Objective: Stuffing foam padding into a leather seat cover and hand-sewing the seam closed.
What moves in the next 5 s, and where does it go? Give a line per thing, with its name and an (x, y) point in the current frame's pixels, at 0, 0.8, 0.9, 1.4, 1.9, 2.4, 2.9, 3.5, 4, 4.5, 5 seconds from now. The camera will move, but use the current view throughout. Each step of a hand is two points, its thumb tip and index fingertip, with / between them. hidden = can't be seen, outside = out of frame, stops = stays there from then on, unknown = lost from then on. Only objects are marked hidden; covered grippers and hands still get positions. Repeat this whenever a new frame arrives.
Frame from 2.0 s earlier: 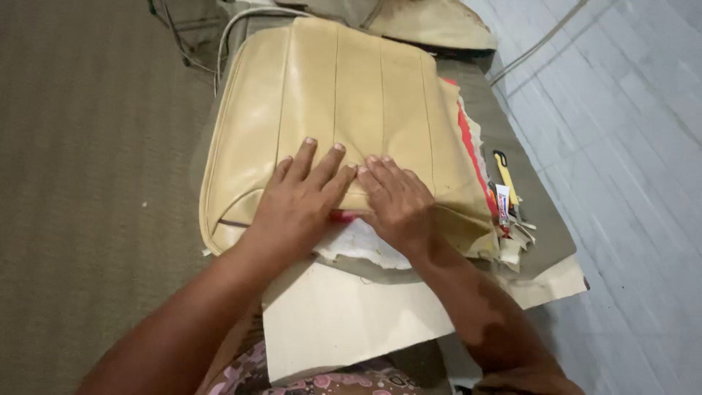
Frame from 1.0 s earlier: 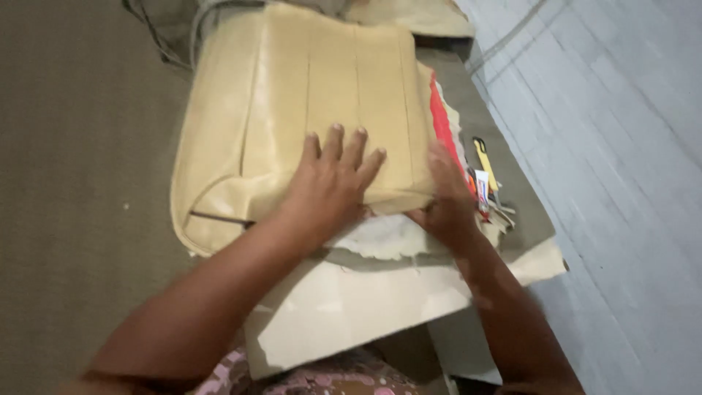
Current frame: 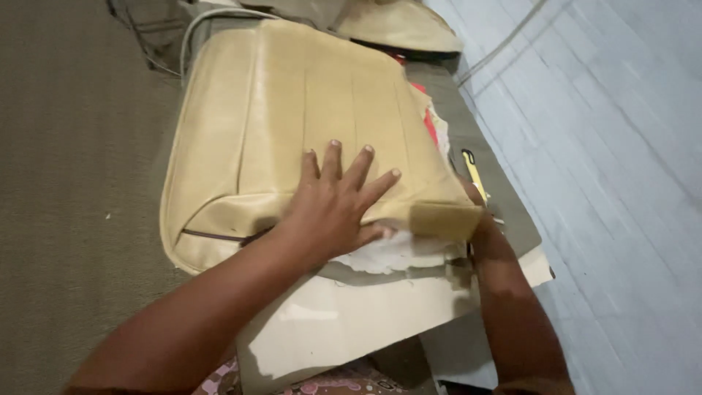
tan leather seat cover: (313, 126) (308, 122) (302, 118) (304, 122) (306, 123) (304, 127) (304, 125) (304, 126) (285, 120) stops
red foam block: (431, 128) (433, 128) (426, 118) (429, 128) (427, 126) (433, 140) (436, 147) (438, 140) (424, 179) (421, 184) (349, 263)
white batting sheet: (378, 255) (349, 243) (339, 241) (341, 241) (353, 244) (361, 242) (373, 255) (384, 246) (330, 266) (320, 264) (246, 230)
left hand: (389, 233)/(396, 172) (311, 221)/(305, 141) (301, 216)/(299, 142) (280, 209)/(304, 163) (348, 204)/(346, 163) (342, 207)/(343, 167) (390, 231)/(379, 164) (376, 221)/(368, 168) (378, 246)/(365, 171) (367, 211)/(370, 185) (344, 202)/(357, 206)
right hand: (436, 192)/(444, 159) (373, 218)/(387, 166) (367, 234)/(384, 165) (326, 216)/(328, 165) (358, 194)/(366, 162) (380, 192)/(381, 166) (374, 221)/(384, 167) (391, 237)/(402, 164) (351, 233)/(363, 187) (409, 192)/(432, 158) (390, 230)/(400, 199)

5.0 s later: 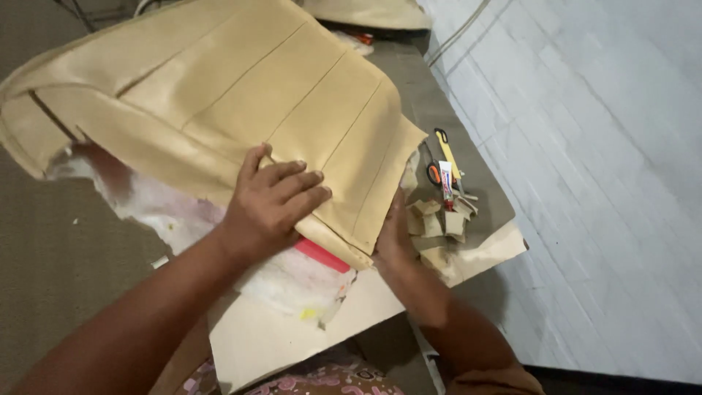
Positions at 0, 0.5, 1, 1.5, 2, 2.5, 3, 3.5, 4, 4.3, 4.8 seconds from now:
tan leather seat cover: (241, 110) (266, 136) (267, 121) (291, 116) (295, 120) (291, 111) (295, 106) stops
red foam block: (321, 255) (404, 209) (343, 231) (283, 224) (206, 239) (262, 223) (207, 223) (203, 225) (202, 229) (204, 229) (271, 213)
white batting sheet: (208, 230) (150, 204) (160, 162) (156, 152) (161, 177) (155, 170) (151, 158) (149, 154) (151, 156) (153, 161) (146, 139)
left hand: (310, 194)/(323, 197) (243, 268)/(269, 195) (274, 275)/(232, 171) (163, 264)/(189, 259) (321, 233)/(314, 228) (322, 269)/(316, 261) (307, 207)/(304, 204) (303, 202)/(297, 204) (308, 193)/(293, 199) (299, 186)/(289, 196) (263, 221)/(257, 200)
right hand: (363, 218)/(372, 186) (360, 266)/(362, 238) (390, 141)/(390, 131) (345, 216)/(396, 205) (309, 214)/(295, 199) (321, 282)/(300, 211) (315, 219)/(318, 209) (315, 202)/(328, 196) (354, 184)/(364, 193) (347, 203)/(353, 196) (318, 205)/(339, 202)

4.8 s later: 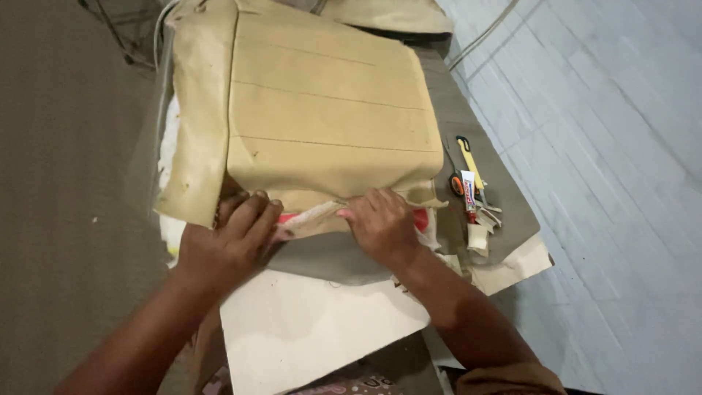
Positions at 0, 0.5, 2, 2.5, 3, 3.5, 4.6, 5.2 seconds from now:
tan leather seat cover: (313, 110) (312, 105) (298, 113) (290, 115) (315, 127) (314, 114) (335, 58) (327, 21)
thin red foam sheet: hidden hidden hidden hidden hidden hidden (350, 132) (342, 94)
red foam block: (291, 219) (412, 221) (209, 182) (186, 178) (214, 154) (196, 141) (206, 157) (206, 157)
red foam block: hidden hidden hidden (438, 99) (441, 174) (406, 198) (368, 241) (368, 241)
white batting sheet: (169, 143) (172, 135) (398, 221) (405, 211) (360, 242) (352, 236) (292, 263) (292, 263)
left hand: (282, 228)/(277, 207) (283, 188)/(261, 200) (290, 215)/(298, 204) (278, 219)/(271, 209) (250, 198)/(248, 194) (358, 207)/(373, 165) (317, 54)/(310, 71) (194, 82)/(63, 13)
right hand: (337, 213)/(359, 210) (305, 206)/(333, 198) (397, 267)/(396, 265) (441, 223)/(428, 222) (432, 242)/(429, 224) (396, 233)/(396, 238) (383, 138)/(385, 135) (383, 137)/(400, 119)

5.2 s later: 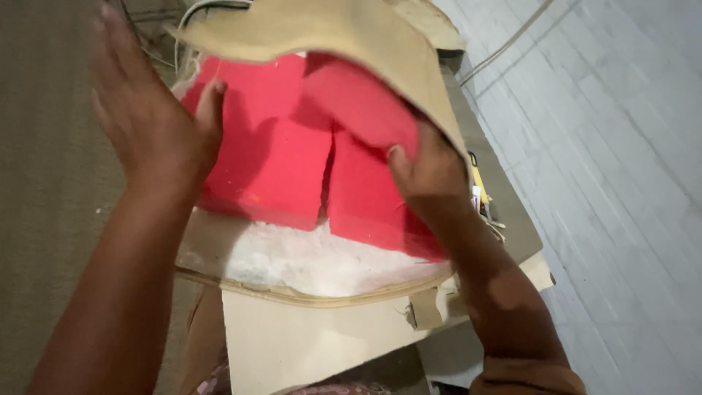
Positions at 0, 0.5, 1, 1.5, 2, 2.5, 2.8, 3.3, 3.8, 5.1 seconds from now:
tan leather seat cover: (351, 33) (329, 122) (351, 104) (443, 82) (392, 64) (329, 121) (324, 121) (310, 117) (322, 126) (310, 118)
thin red foam sheet: (360, 104) (297, 206) (299, 183) (334, 144) (319, 155) (310, 213) (280, 198) (318, 217) (347, 223) (338, 206)
red foam block: (263, 143) (263, 143) (247, 150) (243, 118) (248, 107) (225, 95) (227, 82) (202, 135) (227, 138) (304, 222)
red foam block: (373, 197) (373, 197) (373, 197) (373, 197) (373, 197) (373, 197) (373, 197) (431, 235) (378, 238) (395, 234)
white batting sheet: (313, 261) (313, 261) (313, 261) (313, 261) (313, 261) (313, 261) (313, 261) (321, 275) (336, 267) (337, 268)
left hand: (219, 83)/(105, 10) (236, 122)/(210, 124) (256, 124)/(223, 102) (280, 136)/(233, 98) (288, 140)/(253, 118) (293, 184)/(255, 158) (274, 180)/(244, 175) (327, 229)/(319, 165) (271, 182)/(287, 200) (240, 189)/(255, 165)
right hand: (398, 148)/(415, 132) (353, 208)/(339, 192) (343, 210)/(379, 136) (491, 116)/(476, 98) (422, 140)/(431, 122) (309, 207)/(315, 192) (293, 196)/(288, 177) (308, 223)/(308, 189) (392, 228)/(400, 209) (483, 203)/(488, 204)

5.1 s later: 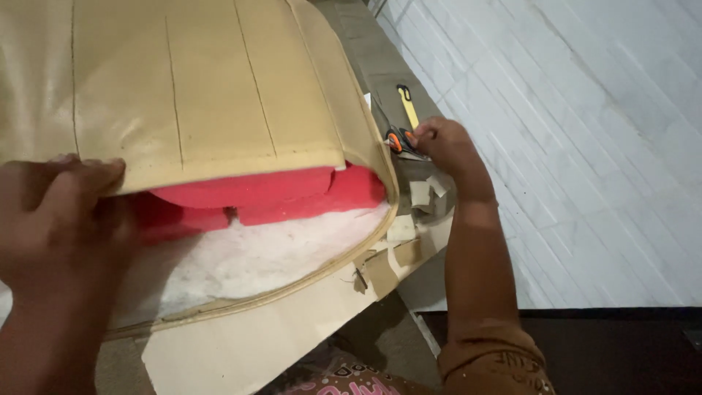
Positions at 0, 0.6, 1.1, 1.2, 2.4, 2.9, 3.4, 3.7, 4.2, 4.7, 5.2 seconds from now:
tan leather seat cover: (170, 88) (169, 75) (161, 57) (162, 65) (121, 103) (121, 103) (121, 103) (121, 103) (150, 94) (189, 108) (188, 116)
thin red foam sheet: (241, 187) (221, 149) (214, 127) (222, 137) (143, 222) (143, 222) (143, 222) (143, 222) (240, 200) hidden hidden
red foam block: (181, 223) (163, 209) (155, 195) (169, 201) outside outside outside outside outside (230, 240) (182, 211)
red foam block: (318, 200) (307, 180) (301, 163) (310, 171) hidden (303, 200) (303, 200) (303, 200) (295, 194) hidden hidden
white batting sheet: (252, 258) (242, 251) (241, 241) (245, 243) (71, 304) (71, 304) (71, 304) (71, 304) (202, 276) (202, 279) (148, 253)
sewing needle with thread: hidden hidden hidden hidden (280, 185) (268, 245) (280, 216) (340, 161) (319, 156) (325, 38) (291, 202)
left hand: (107, 198)/(110, 165) (94, 166)/(75, 136) (68, 156)/(51, 116) (91, 160)/(78, 126) (252, 222)/(286, 213) outside (278, 229)/(285, 257) (167, 191)/(139, 152) (3, 153)/outside (301, 265)/(294, 263) (225, 264)/(222, 223)
right hand: (412, 140)/(417, 140) (368, 220)/(367, 207) (372, 153)/(372, 135) (345, 103)/(345, 92) (263, 215)/(266, 213) (308, 244)/(290, 240) (299, 213)/(273, 196) (355, 150)/(345, 157) (301, 150)/(309, 116) (326, 41)/(318, 29) (307, 191)/(295, 196)

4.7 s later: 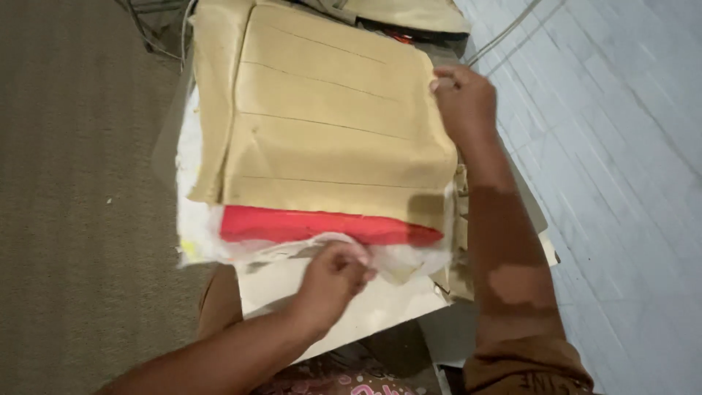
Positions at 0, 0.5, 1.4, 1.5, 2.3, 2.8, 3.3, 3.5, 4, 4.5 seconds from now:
tan leather seat cover: (324, 115) (331, 119) (335, 112) (334, 99) (326, 100) (330, 101) (327, 100) (326, 104) (329, 99) (333, 96)
red foam block: (318, 227) (292, 190) stops
white batting sheet: (291, 252) (261, 218) stops
sewing needle with thread: (437, 82) (380, 206) (392, 190) (392, 166) (397, 185) (391, 185) (386, 183) (381, 185) (361, 175) (349, 240)
left hand: (370, 265)/(364, 262) (328, 238)/(323, 208) (356, 181)/(364, 199) (360, 168)/(363, 178) (375, 194)/(363, 206) (386, 191)/(367, 212) (361, 181)/(359, 192) (360, 179)/(358, 189) (363, 183)/(362, 189) (348, 179)/(341, 192)
right hand: (437, 85)/(432, 74) (396, 200)/(385, 202) (388, 185)/(387, 179) (391, 165)/(393, 159) (420, 188)/(410, 187) (411, 188)/(402, 189) (398, 181)/(393, 182) (390, 181)/(386, 181) (389, 177)/(390, 169) (336, 255)/(332, 257)

